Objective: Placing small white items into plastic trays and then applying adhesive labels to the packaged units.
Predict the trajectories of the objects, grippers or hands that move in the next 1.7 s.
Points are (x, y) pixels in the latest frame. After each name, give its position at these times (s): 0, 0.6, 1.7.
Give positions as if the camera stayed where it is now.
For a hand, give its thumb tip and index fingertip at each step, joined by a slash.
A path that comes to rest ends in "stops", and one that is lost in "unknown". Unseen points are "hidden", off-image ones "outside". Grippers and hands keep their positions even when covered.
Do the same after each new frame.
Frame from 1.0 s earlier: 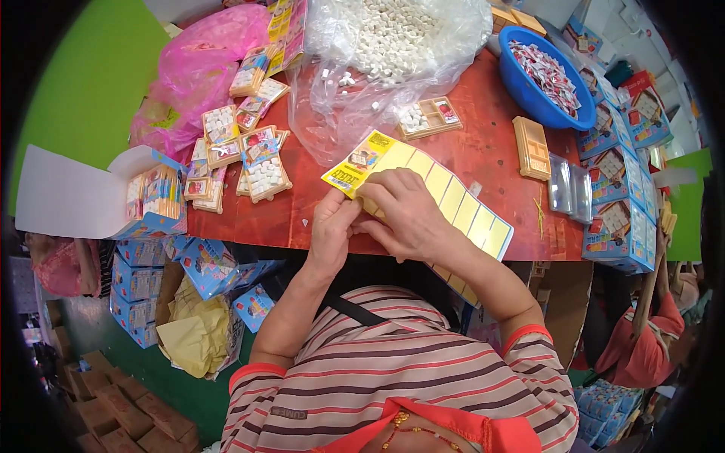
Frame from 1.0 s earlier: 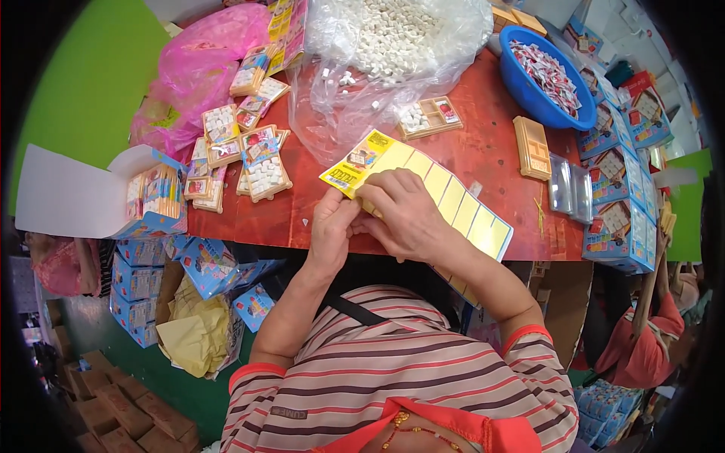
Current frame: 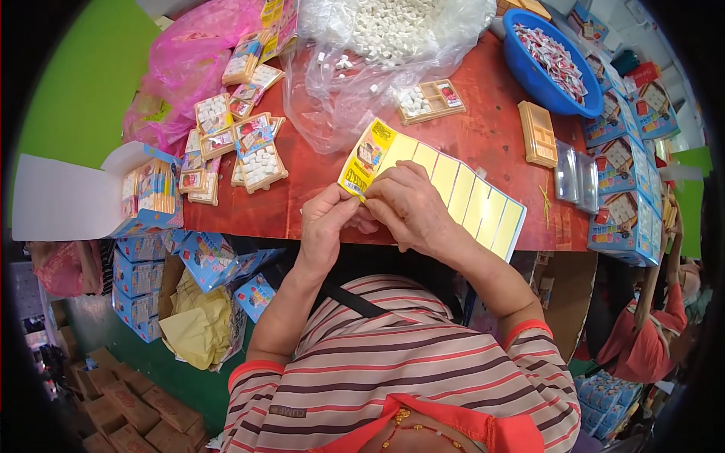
yellow label backing sheet: (437, 190) (439, 185) (128, 11)
yellow printed adhesive label: (367, 157) (362, 165) (516, 114)
left hand: (349, 196)/(366, 196) (365, 201)/(374, 209) (178, 96)/(168, 82)
right hand: (372, 206)/(371, 196) (378, 197)/(383, 198) (556, 148)/(544, 124)

